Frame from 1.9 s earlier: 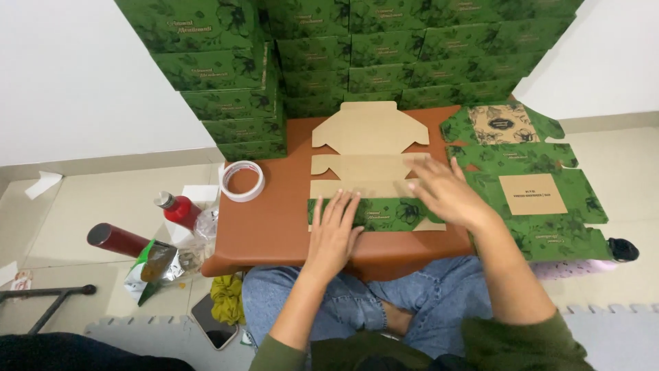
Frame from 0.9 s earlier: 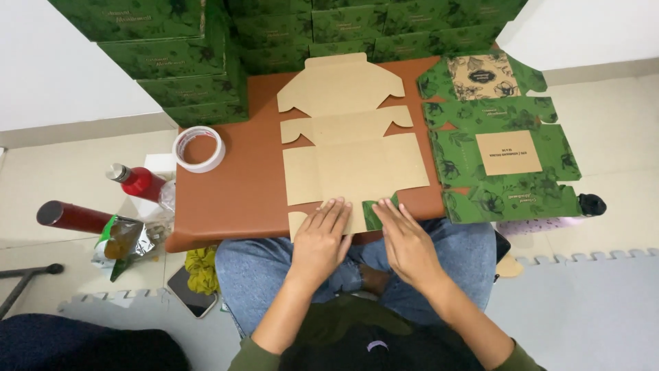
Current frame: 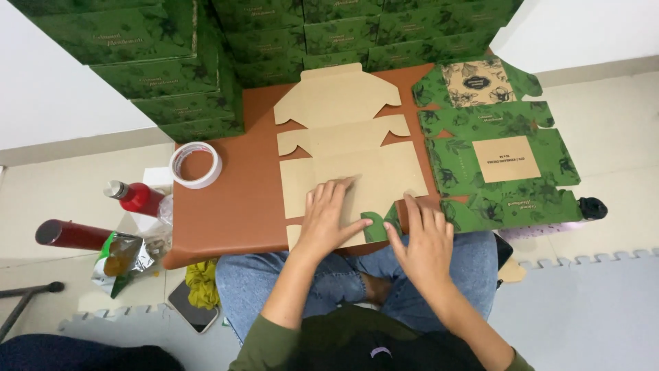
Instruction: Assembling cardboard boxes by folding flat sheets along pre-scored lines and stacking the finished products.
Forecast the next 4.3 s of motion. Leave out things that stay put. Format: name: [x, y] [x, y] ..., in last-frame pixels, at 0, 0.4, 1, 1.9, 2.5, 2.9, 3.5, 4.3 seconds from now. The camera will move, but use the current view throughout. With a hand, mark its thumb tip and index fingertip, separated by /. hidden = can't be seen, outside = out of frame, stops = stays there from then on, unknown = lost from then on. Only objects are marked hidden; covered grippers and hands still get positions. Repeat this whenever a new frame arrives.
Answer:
right hand: [385, 223]/[405, 196] [389, 218]/[378, 189] [385, 211]/[370, 188] [375, 159]/[369, 135] [374, 141]/[363, 129] [360, 128]/[379, 100] [341, 106]/[355, 86] [351, 163]/[355, 136]

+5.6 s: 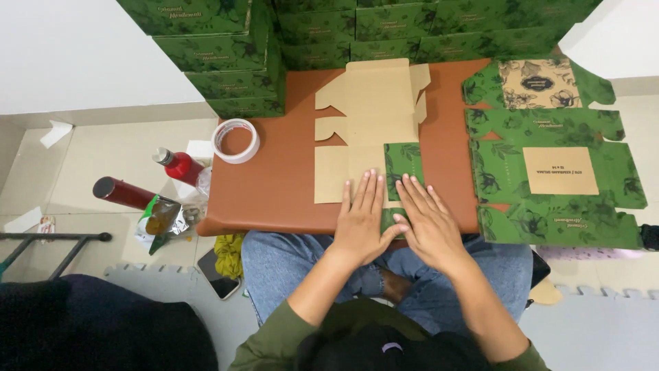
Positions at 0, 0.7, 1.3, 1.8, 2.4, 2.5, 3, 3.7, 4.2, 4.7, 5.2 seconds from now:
green floral cardboard box blank: [375, 147] [379, 146] [383, 145] [384, 144] [387, 144] [388, 145] [387, 145] [387, 146] [387, 144] [389, 147] [378, 180]
left hand: [409, 230]/[381, 179] [401, 237]/[386, 195] [378, 216]/[366, 189] [381, 177]/[382, 148] [374, 183]/[362, 153] [376, 171]/[357, 143] [392, 158]/[363, 127] [381, 123]/[371, 114] [387, 106]/[371, 92] [372, 97]/[369, 78] [326, 176]/[307, 155]
right hand: [397, 219]/[399, 184] [391, 225]/[401, 182] [391, 225]/[401, 183] [391, 222]/[391, 192] [393, 223]/[388, 192] [392, 223]/[388, 193] [390, 222]/[388, 192] [391, 221]/[387, 191] [390, 220]/[386, 190] [404, 224]/[398, 199] [465, 224]/[443, 162]

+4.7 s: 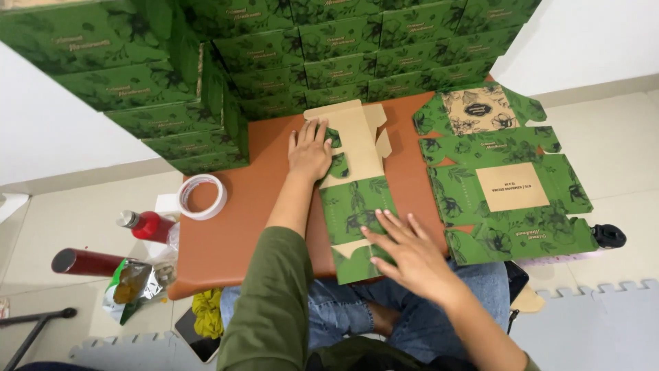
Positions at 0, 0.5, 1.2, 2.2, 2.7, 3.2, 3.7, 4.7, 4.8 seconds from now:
green floral cardboard box blank: [350, 185] [343, 220] [327, 224] [318, 226] [337, 222] [351, 206] [342, 219] [336, 215] [336, 215]
left hand: [328, 140]/[324, 122] [293, 222]/[272, 203] [347, 282]/[347, 250] [350, 255]/[354, 257] [376, 272]/[382, 276] [359, 314]/[353, 274] [327, 328]/[321, 324] [321, 288]/[324, 275] [318, 283]/[317, 275]
right hand: [373, 260]/[365, 236] [429, 253]/[399, 197] [430, 263]/[428, 232] [393, 259]/[390, 261] [446, 228]/[427, 216] [408, 297]/[408, 289] [360, 281]/[360, 277] [342, 271]/[329, 264] [357, 275]/[332, 257]

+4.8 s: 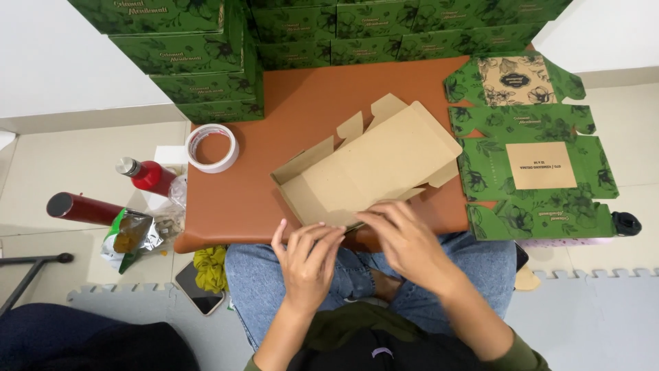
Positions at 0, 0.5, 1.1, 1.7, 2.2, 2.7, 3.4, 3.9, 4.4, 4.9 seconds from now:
green floral cardboard box blank: [366, 169] [362, 167] [363, 169] [366, 163] [367, 162] [364, 160] [379, 162] [381, 154] [381, 183] [380, 180]
left hand: [340, 238]/[342, 230] [338, 230]/[330, 238] [347, 236]/[336, 239] [306, 229]/[280, 194] [356, 214]/[360, 206] [362, 207]/[363, 211] [351, 220]/[356, 206] [345, 187]/[338, 162] [323, 168]/[323, 153] [329, 204]/[326, 159]
right hand: [381, 233]/[358, 213] [414, 204]/[404, 205] [380, 214]/[365, 212] [394, 200]/[386, 200] [398, 223]/[389, 216] [393, 222]/[385, 217] [392, 228]/[386, 223] [452, 113]/[460, 78] [444, 169]/[439, 140] [431, 204]/[420, 167]

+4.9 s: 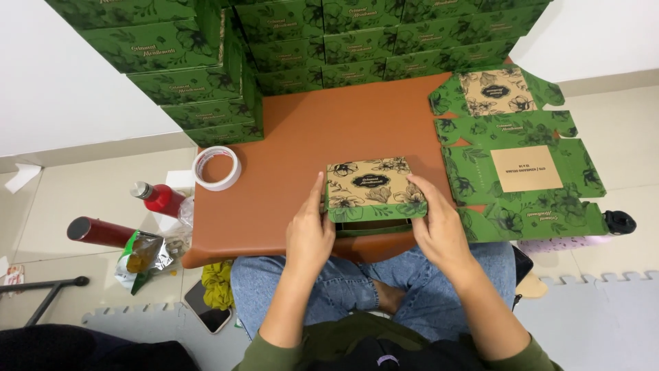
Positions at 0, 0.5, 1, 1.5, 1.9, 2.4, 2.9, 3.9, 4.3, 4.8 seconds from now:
green floral cardboard box blank: [373, 193] [372, 186] [373, 188] [372, 186] [364, 164] outside outside outside hidden hidden
left hand: [325, 216]/[320, 174] [332, 227]/[341, 199] [345, 220]/[342, 217] [338, 229]/[321, 203] [319, 218]/[311, 192] outside outside [356, 215]/[347, 188] [389, 199]/[388, 172] [392, 197]/[392, 174]
right hand: [420, 212]/[407, 177] [429, 212]/[413, 203] [417, 217]/[413, 213] [401, 234]/[411, 209] [389, 215]/[405, 189] outside outside [386, 217]/[390, 186] [396, 204]/[395, 178] [401, 204]/[405, 180]

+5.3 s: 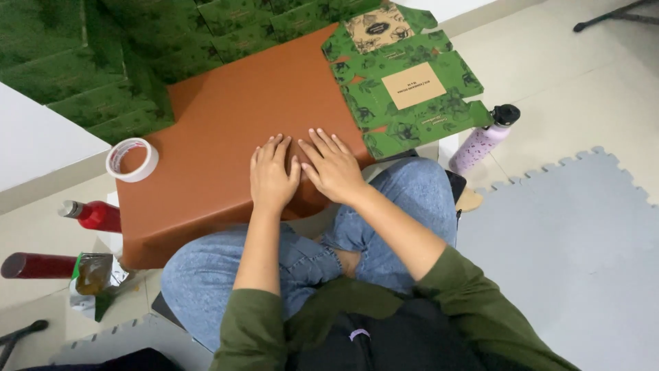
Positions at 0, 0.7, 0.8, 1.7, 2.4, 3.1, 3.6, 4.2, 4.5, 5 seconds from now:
green floral cardboard box blank: [404, 74] [404, 74] [405, 77] [382, 43] [276, 139] [275, 135] [278, 137] [274, 139] [278, 168] [283, 156]
left hand: [295, 161]/[288, 140] [326, 156]/[309, 132] [353, 151]/[332, 123] [354, 178]/[314, 133] [248, 207]/[245, 196] [235, 175]/[235, 166] [236, 175]/[237, 166] [258, 208]/[235, 170] [218, 222]/[227, 205] [227, 171]/[210, 163]
right hand: [305, 167]/[301, 143] [382, 163]/[379, 128] [384, 158]/[379, 126] [440, 81]/[436, 101] [337, 180]/[325, 168] [257, 191]/[258, 163] [305, 178]/[308, 146] [303, 184]/[302, 146] [354, 182]/[328, 170] [311, 140]/[311, 120]

